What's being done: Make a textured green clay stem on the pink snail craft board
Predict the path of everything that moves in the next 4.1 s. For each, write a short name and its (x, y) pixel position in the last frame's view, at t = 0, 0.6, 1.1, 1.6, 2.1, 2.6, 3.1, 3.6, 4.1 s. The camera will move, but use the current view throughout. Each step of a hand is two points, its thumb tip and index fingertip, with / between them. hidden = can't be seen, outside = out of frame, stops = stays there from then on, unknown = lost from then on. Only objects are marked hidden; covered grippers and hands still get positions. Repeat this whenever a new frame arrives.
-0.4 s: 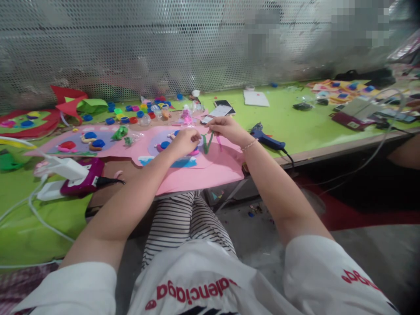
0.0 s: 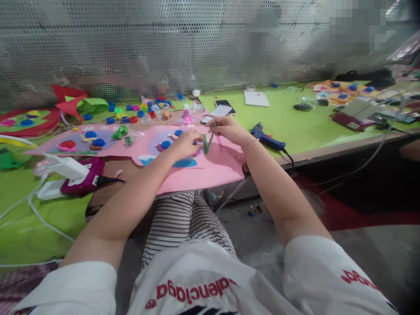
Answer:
left hand: (201, 146)/(204, 144) (201, 145)/(205, 144) (201, 147)/(206, 144) (207, 149)/(207, 151) (207, 148)/(207, 151) (208, 150)/(208, 151) (206, 146)/(209, 148) (204, 151)/(209, 151) (204, 153)/(211, 153)

